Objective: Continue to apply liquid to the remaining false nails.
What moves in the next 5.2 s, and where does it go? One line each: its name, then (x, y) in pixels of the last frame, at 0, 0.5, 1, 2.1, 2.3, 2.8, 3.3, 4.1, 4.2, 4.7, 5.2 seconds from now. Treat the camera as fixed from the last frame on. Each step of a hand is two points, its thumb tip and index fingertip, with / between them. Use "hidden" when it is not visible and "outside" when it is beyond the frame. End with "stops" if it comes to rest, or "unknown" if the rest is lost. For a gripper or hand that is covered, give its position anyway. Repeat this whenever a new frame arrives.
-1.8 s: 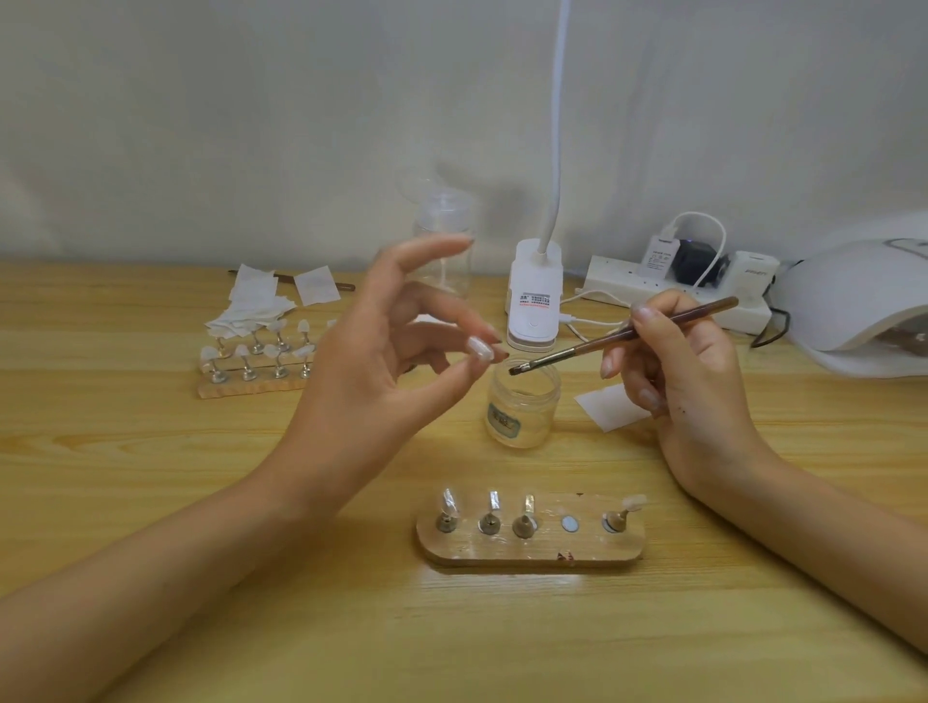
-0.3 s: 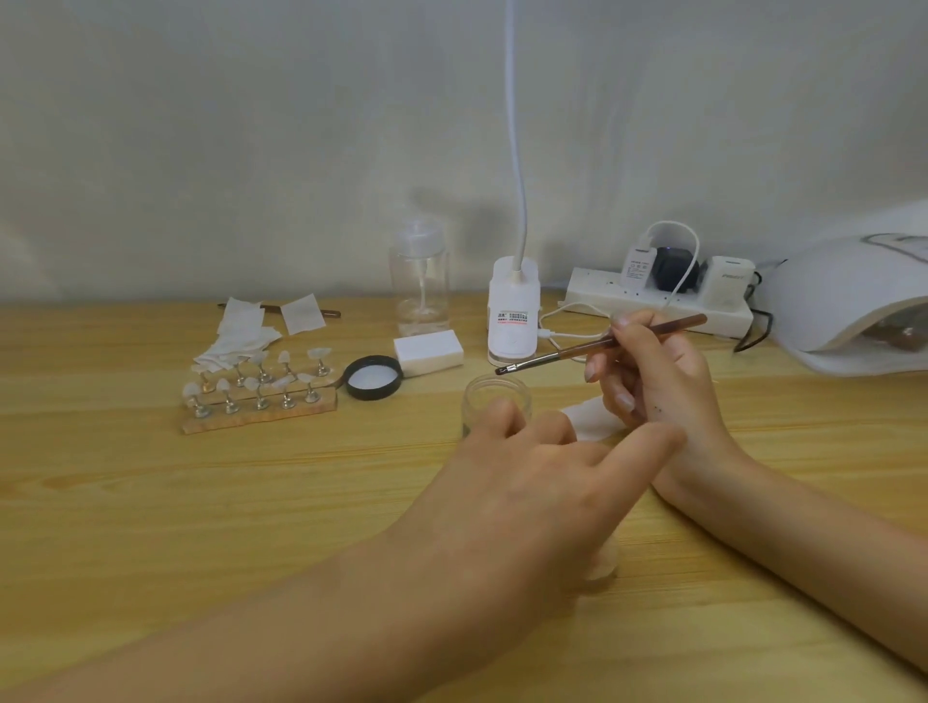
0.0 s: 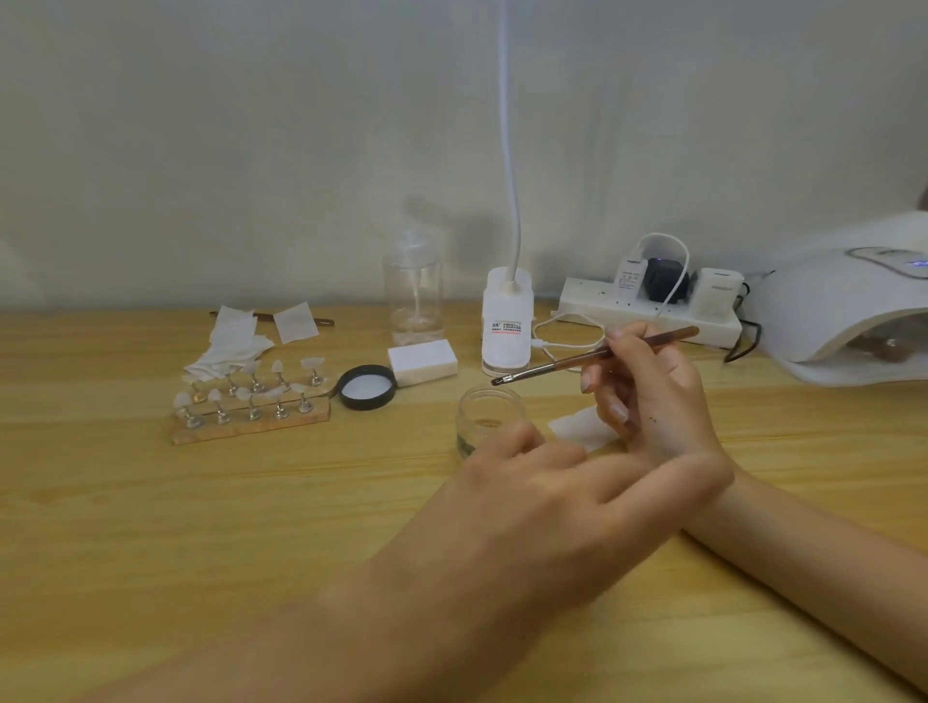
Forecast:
brown-handled nail brush: (596, 355) (606, 324) (529, 342) (614, 285) (599, 321) (582, 357) (565, 369) (573, 370) (577, 366) (569, 369) (578, 365)
false nail on metal holder: hidden (436, 394) (472, 408) (448, 394) (457, 392) (459, 407) stops
left hand: (581, 505)/(697, 462) (462, 395)/(438, 289) (482, 398)/(446, 294) (448, 393)/(413, 296) (457, 395)/(426, 301) (457, 406)/(436, 315) (454, 408)/(436, 322) (453, 406)/(438, 326) (454, 407)/(439, 325) (454, 406)/(445, 326) (454, 406)/(448, 332)
right hand: (606, 321)/(615, 348) (632, 305)/(599, 305) (486, 401)/(496, 380) (628, 270)/(577, 253) (626, 294)/(578, 305) (592, 330)/(604, 353) (577, 347)/(591, 364) (573, 342)/(595, 363) (580, 337)/(599, 362) (576, 336)/(594, 363) (583, 334)/(604, 359)

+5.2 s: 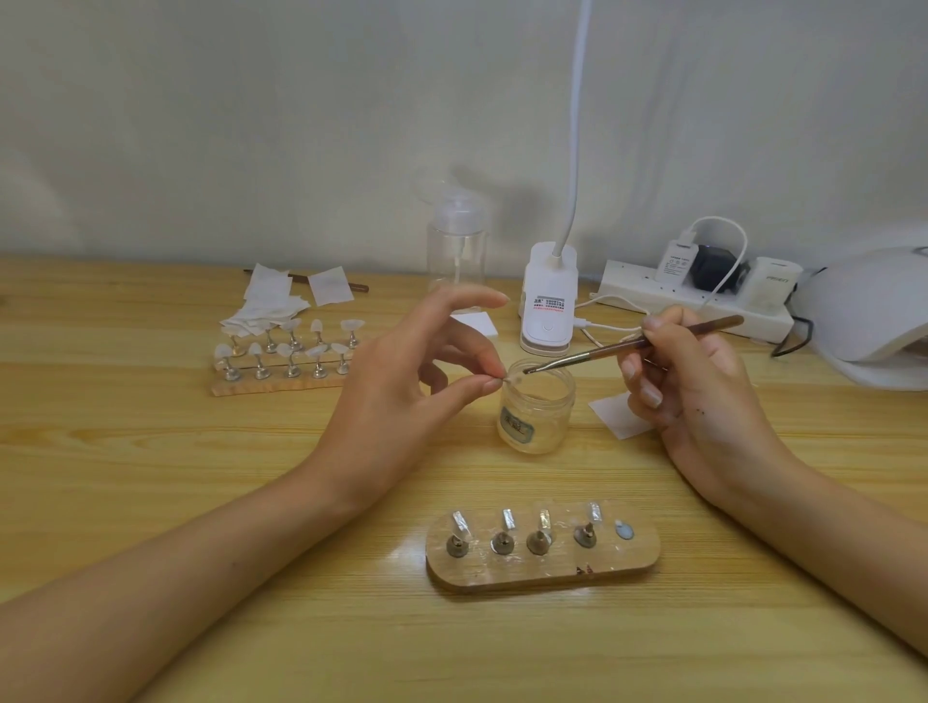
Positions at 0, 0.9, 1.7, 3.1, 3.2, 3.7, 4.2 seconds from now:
left hand: (501, 376)/(502, 299) (501, 383)/(500, 302) (506, 392)/(493, 311) (508, 390)/(496, 319) (506, 389)/(497, 320) (505, 385)/(501, 319) (502, 379)/(506, 313)

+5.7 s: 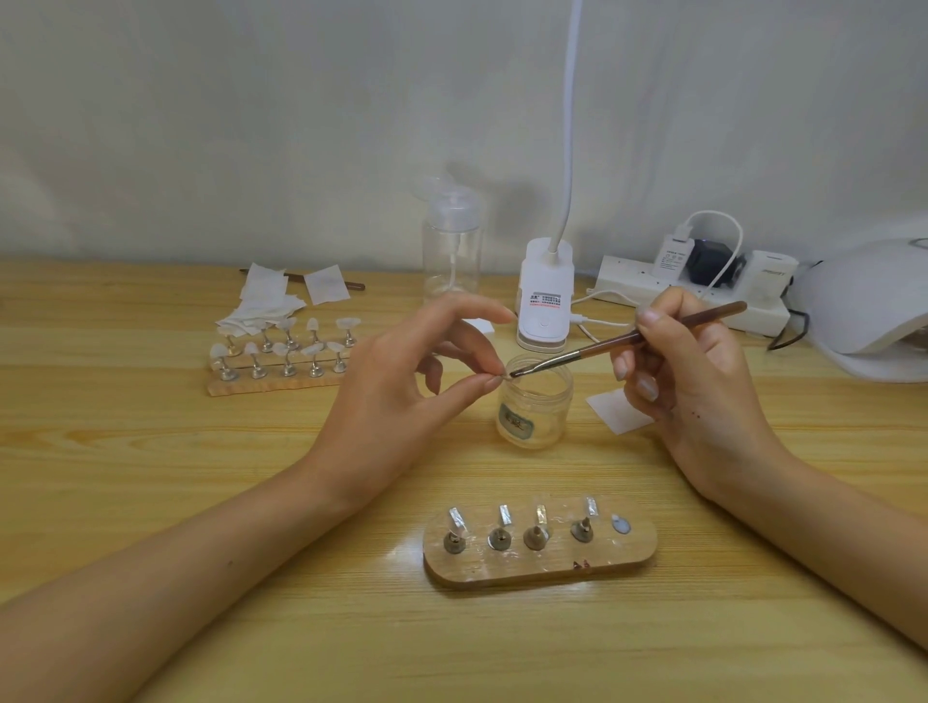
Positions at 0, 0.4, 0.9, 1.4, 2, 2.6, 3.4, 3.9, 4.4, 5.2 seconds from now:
brown-handled nail brush: (629, 339) (628, 340) (637, 339) (642, 338) (655, 332) (648, 335) (648, 334) (640, 338) stops
right hand: (636, 304)/(657, 334) (636, 305)/(656, 338) (636, 304)/(658, 336) (649, 305)/(656, 334) (663, 298)/(679, 328) (659, 301)/(670, 330) (659, 300)/(672, 331) (649, 302)/(664, 335) (639, 309)/(656, 337) (636, 303)/(658, 334)

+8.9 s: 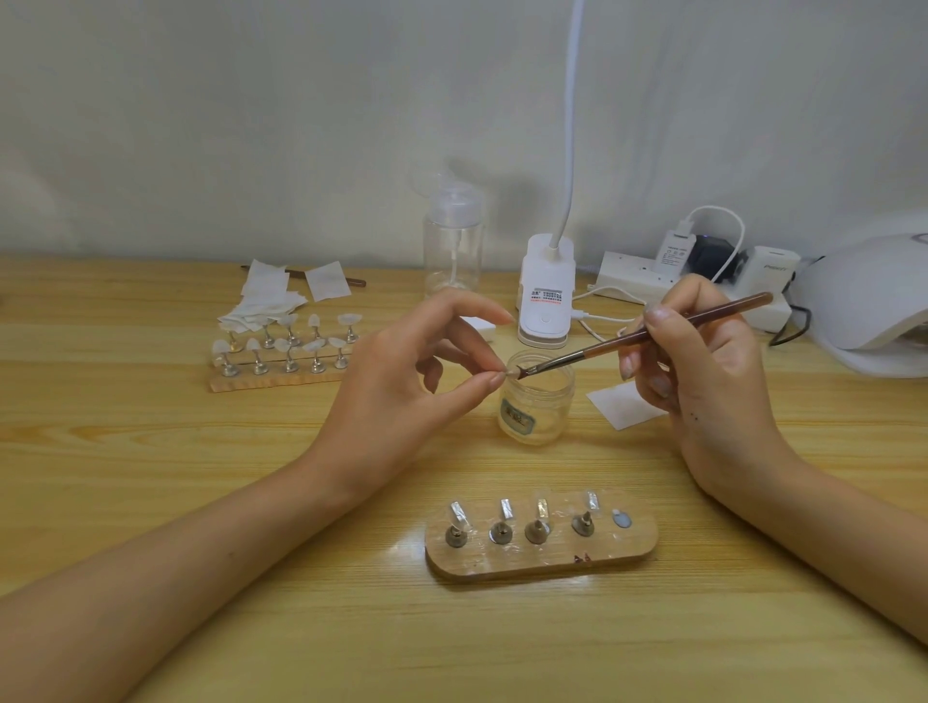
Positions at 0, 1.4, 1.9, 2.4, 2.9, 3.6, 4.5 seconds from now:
brown-handled nail brush: (645, 335) (650, 334) (714, 288) (729, 309) (681, 270) (566, 297) (560, 291)
false nail on metal holder: (509, 373) (510, 374) (509, 374) (510, 375) (501, 357) (490, 370) (501, 382)
left hand: (502, 369)/(503, 319) (504, 369)/(509, 320) (504, 371)/(509, 321) (502, 370)/(508, 322) (497, 361)/(473, 279) (495, 377)/(477, 264) (502, 380)/(487, 273)
right hand: (644, 303)/(661, 331) (650, 303)/(667, 331) (703, 258)/(730, 283) (701, 297)/(709, 295) (647, 290)/(615, 272) (486, 370)/(531, 321) (500, 385)/(503, 328)

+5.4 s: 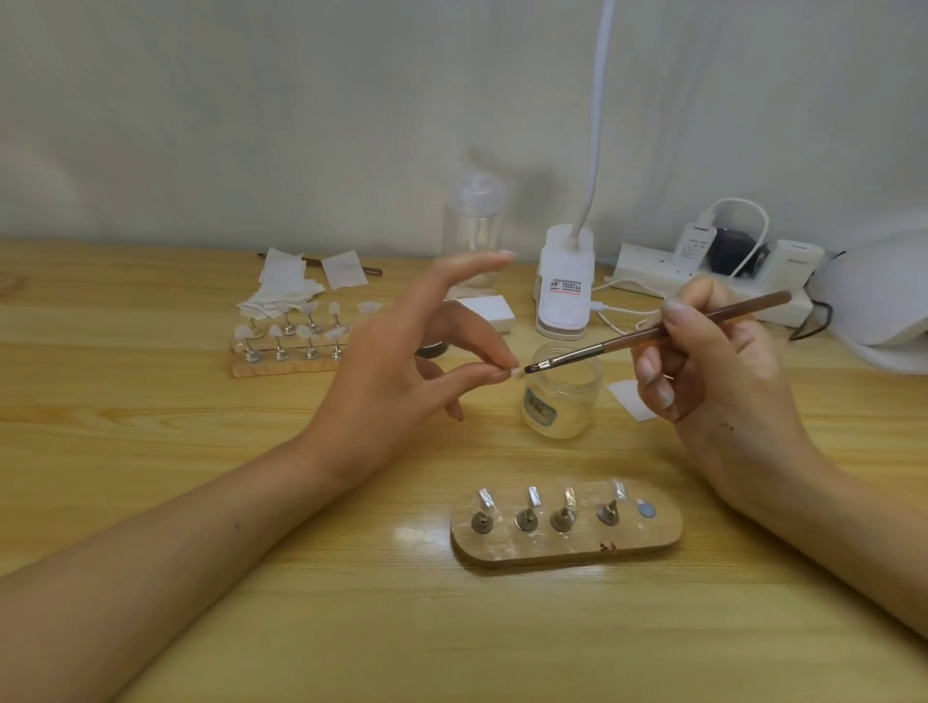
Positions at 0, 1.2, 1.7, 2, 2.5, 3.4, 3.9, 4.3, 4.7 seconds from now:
left hand: (512, 363)/(504, 243) (511, 360)/(504, 269) (512, 360)/(498, 278) (511, 357)/(496, 282) (514, 355)/(496, 284) (508, 357)/(496, 292) (506, 356)/(485, 308) stops

